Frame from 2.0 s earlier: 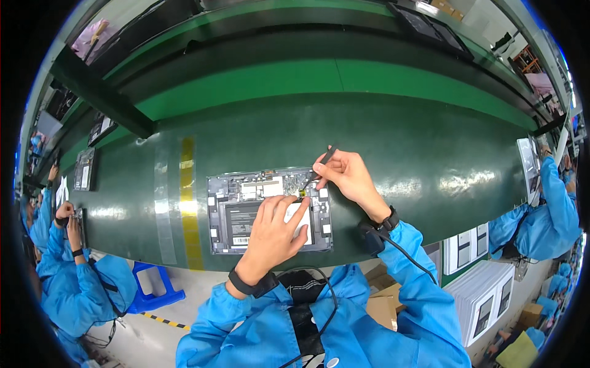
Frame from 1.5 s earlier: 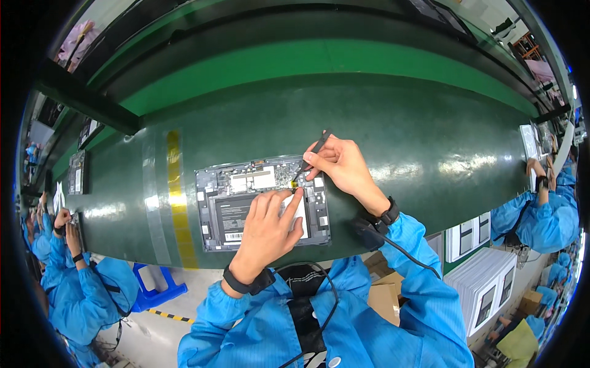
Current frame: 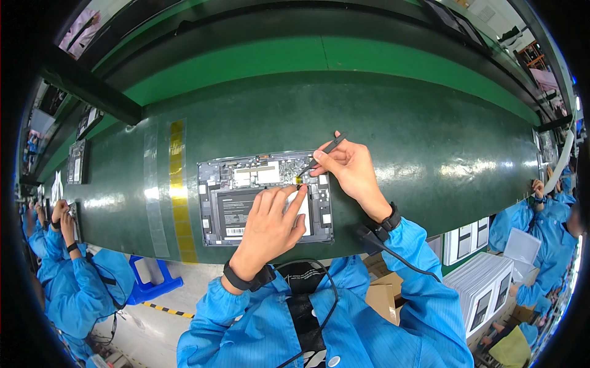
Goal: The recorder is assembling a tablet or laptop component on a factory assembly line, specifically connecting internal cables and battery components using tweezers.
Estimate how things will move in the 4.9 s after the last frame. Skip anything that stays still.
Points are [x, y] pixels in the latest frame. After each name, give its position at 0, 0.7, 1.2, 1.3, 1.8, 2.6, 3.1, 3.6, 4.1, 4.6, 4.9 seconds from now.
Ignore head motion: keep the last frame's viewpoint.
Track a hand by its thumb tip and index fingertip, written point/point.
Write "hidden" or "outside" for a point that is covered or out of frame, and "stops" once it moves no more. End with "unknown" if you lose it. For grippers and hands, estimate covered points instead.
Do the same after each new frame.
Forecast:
black tweezers: [322, 155] [321, 155] [325, 156] [325, 157] [331, 158] [344, 139] [380, 127] [376, 128] [322, 159] stops
left hand: [297, 217]/[305, 188] [297, 217]/[305, 187] [298, 218]/[306, 187] [298, 218]/[306, 188] [300, 220]/[306, 189] [299, 219]/[307, 190] [300, 174]/[291, 155] [292, 188]/[293, 165] [298, 203]/[305, 181] stops
right hand: [316, 155]/[315, 155] [317, 154]/[316, 156] [318, 157]/[319, 156] [318, 158]/[320, 157] [322, 160]/[324, 159] [341, 136]/[338, 135] [376, 121]/[369, 120] [375, 123]/[366, 125] [315, 161]/[316, 158] stops

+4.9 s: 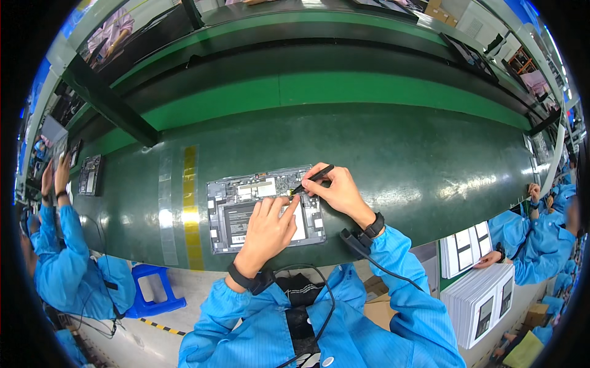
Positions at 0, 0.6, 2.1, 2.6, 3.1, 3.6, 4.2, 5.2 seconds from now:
open tablet with exposed battery and circuit board: [266, 210] [263, 211] [269, 151] [253, 89] [238, 88] stops
black tweezers: [312, 179] [331, 156] [333, 155] [306, 81] [283, 125] [280, 112] [304, 115] [302, 115]
left hand: [290, 217]/[298, 198] [290, 189]/[283, 177] [230, 143]/[225, 141] [217, 74]/[221, 82] [270, 110]/[278, 110] [266, 110]/[276, 110] [290, 125]/[292, 123] [293, 122]/[293, 122]
right hand: [306, 183]/[306, 179] [327, 152]/[329, 154] [338, 136]/[331, 149] [309, 72]/[305, 81] [289, 107]/[280, 123] [293, 111]/[285, 114] [296, 106]/[296, 115] [293, 112]/[298, 129]

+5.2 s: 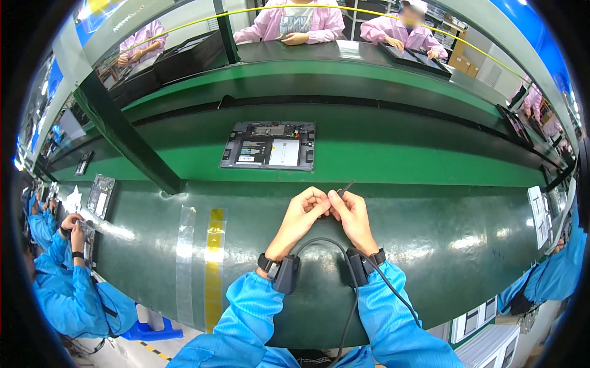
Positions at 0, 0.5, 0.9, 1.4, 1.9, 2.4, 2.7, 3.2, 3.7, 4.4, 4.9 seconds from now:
open tablet with exposed battery and circuit board: [269, 145] [269, 145] [269, 143] [281, 193] [302, 294] [305, 292] [298, 294] stops
black tweezers: [339, 194] [351, 199] [331, 143] [353, 199] [386, 311] [364, 303] [332, 292] [322, 293] [323, 295] [317, 291] [332, 309]
left hand: [328, 202]/[328, 201] [263, 157]/[264, 157] [229, 128]/[214, 140] [212, 192]/[229, 193] [239, 301]/[233, 294] [268, 292]/[278, 277] [277, 294]/[290, 284] [269, 302]/[291, 290] [268, 308]/[290, 291] [270, 303]/[288, 290] [226, 313]/[230, 304]
right hand: [330, 191]/[333, 208] [352, 179]/[343, 188] [318, 136]/[312, 152] [362, 188]/[347, 194] [381, 307]/[376, 320] [357, 305]/[358, 290] [338, 296]/[331, 281] [334, 297]/[325, 284] [333, 302]/[324, 288] [334, 298]/[324, 286] [334, 317]/[334, 306]

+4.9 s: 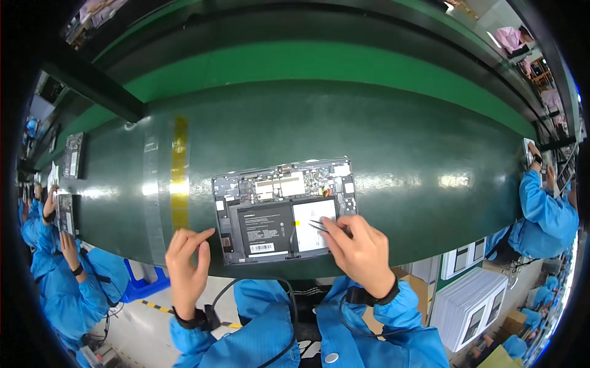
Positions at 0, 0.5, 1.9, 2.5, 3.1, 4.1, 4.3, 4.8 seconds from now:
open tablet with exposed battery and circuit board: [285, 212] [285, 212] [285, 212] [285, 212] [289, 211] [267, 61] [238, 55] [238, 55]
black tweezers: [326, 227] [313, 227] [335, 204] [330, 213] [338, 171] [340, 68] [306, 54] [309, 99]
left hand: [206, 245]/[210, 231] [208, 260]/[211, 251] [209, 260]/[212, 252] [210, 259]/[213, 252] [202, 244]/[204, 230] [212, 56]/[218, 65] [213, 54]/[217, 57] [303, 93]/[312, 94]
right hand: [329, 237]/[328, 223] [314, 232]/[313, 222] [331, 199]/[344, 169] [330, 204]/[324, 190] [331, 178]/[341, 164] [329, 64]/[324, 71] [328, 58]/[326, 64] [317, 98]/[310, 109]

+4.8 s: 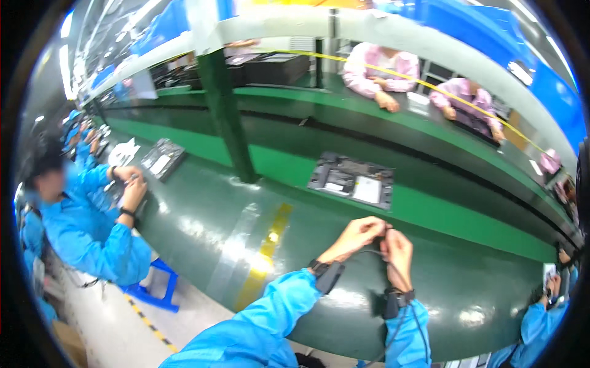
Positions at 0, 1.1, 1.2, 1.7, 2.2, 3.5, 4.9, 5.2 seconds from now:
black tweezers: [387, 230] [407, 236] [407, 236] [413, 234] [405, 235] [395, 231] [412, 242] [409, 241]
left hand: [385, 225]/[390, 227] [395, 239]/[397, 237] [395, 239]/[397, 238] [398, 237]/[398, 235] [385, 235]/[384, 233] [378, 230]/[378, 231] [396, 238]/[397, 235] [392, 232]/[393, 231]
right hand: [393, 230]/[385, 237] [412, 229]/[400, 232] [412, 229]/[400, 233] [411, 231]/[405, 233] [407, 231]/[398, 233] [397, 226]/[391, 230] [419, 232]/[406, 237] [417, 231]/[403, 236]

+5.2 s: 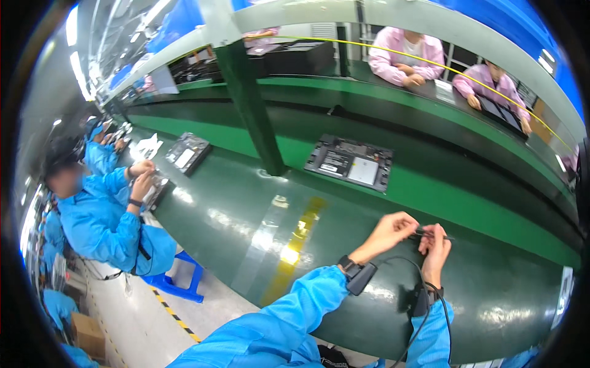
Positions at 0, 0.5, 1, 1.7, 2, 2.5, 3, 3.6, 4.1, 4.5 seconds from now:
open tablet with exposed battery and circuit board: [350, 163] [351, 159] [349, 161] [327, 154] [345, 157] [365, 183] [407, 233] [401, 263] [400, 175] [393, 171]
black tweezers: [431, 234] [425, 233] [428, 234] [426, 236] [426, 237] [446, 234] [469, 252] [485, 278] [453, 185] [434, 179]
left hand: [414, 225]/[415, 223] [374, 190]/[369, 183] [373, 183]/[368, 180] [304, 142]/[294, 145] [306, 135]/[310, 146] [314, 169]/[321, 170] [338, 212]/[343, 206] [311, 238]/[308, 239] [352, 146]/[355, 156] [357, 144]/[353, 156]
right hand: [439, 224]/[425, 229] [433, 221]/[419, 227] [432, 221]/[417, 229] [435, 224]/[422, 234] [434, 224]/[420, 234] [446, 226]/[439, 220] [455, 244]/[450, 234] [458, 284]/[459, 273] [445, 179]/[439, 181] [428, 176]/[425, 182]

